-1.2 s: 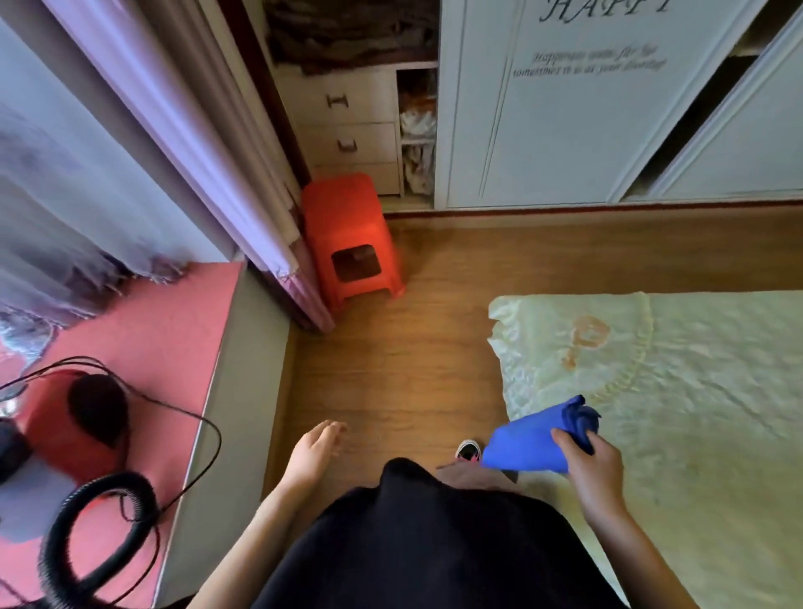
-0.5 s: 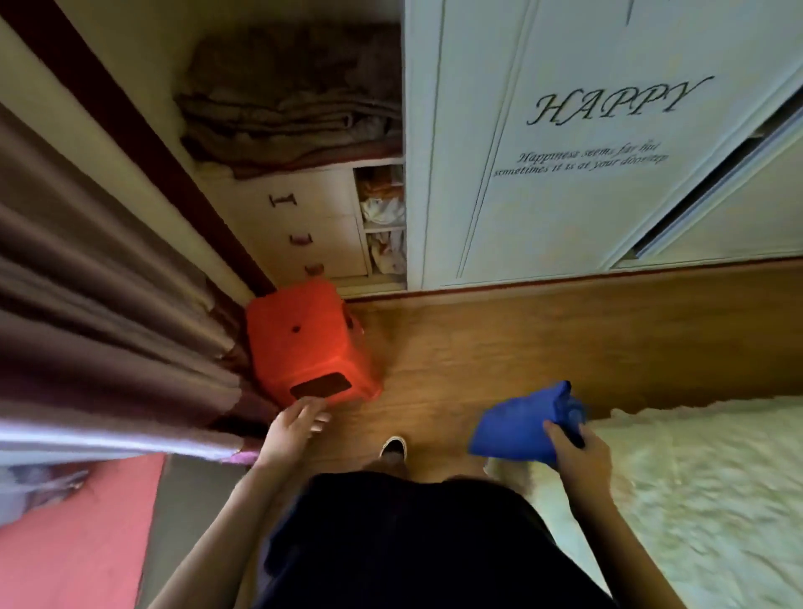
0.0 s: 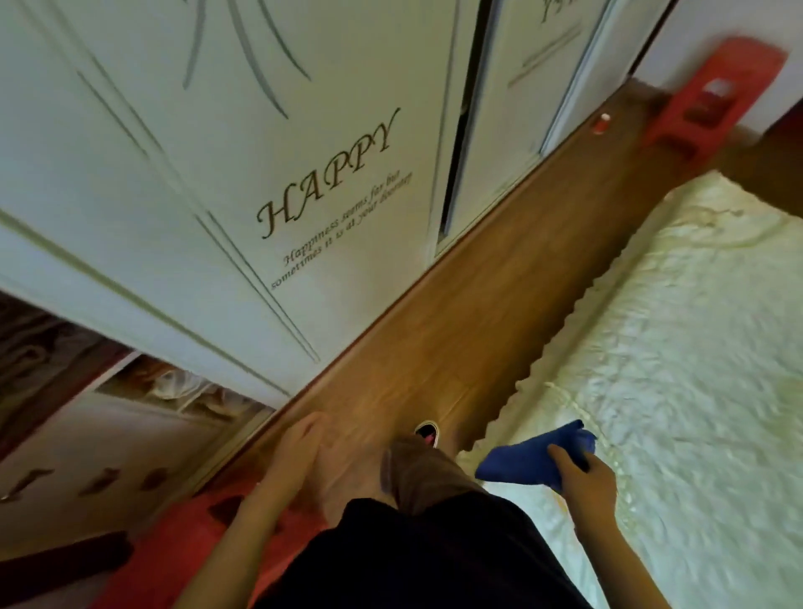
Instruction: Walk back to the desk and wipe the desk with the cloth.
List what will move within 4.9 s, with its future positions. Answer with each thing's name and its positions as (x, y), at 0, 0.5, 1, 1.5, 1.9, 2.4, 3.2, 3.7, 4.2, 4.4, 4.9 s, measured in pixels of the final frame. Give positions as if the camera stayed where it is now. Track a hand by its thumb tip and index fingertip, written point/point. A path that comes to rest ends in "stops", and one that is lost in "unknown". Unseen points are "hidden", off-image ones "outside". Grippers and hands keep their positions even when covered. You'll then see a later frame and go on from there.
blue cloth: (534, 458) (530, 257) (610, 206) (693, 120) (727, 61) (794, 52) outside outside outside outside outside
left hand: (325, 422)/(333, 423) (366, 259)/(376, 269) (499, 124)/(503, 130) (565, 73)/(570, 81) (597, 48)/(603, 54) outside outside outside outside outside outside
right hand: (552, 446)/(558, 461) (547, 253)/(552, 268) (628, 205)/(622, 218) (709, 118)/(706, 129) (740, 59)/(744, 64) outside outside outside outside outside outside

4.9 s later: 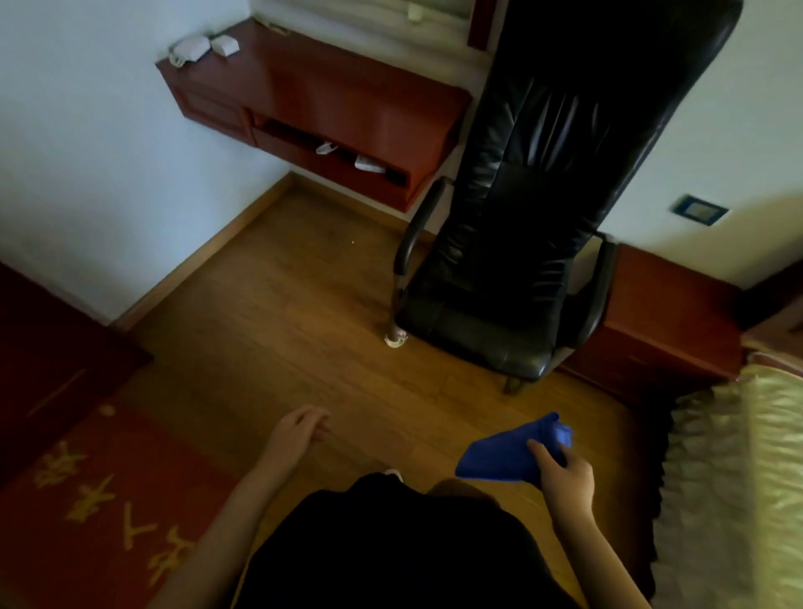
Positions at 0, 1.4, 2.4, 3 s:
blue cloth: (512, 452) (443, 107) (433, 96) (436, 79)
left hand: (316, 413)/(331, 420) (379, 119)/(378, 113) (389, 125)/(389, 116) (389, 125)/(390, 117)
right hand: (531, 439)/(534, 444) (454, 98)/(453, 97) (416, 109)/(428, 99) (427, 85)/(436, 77)

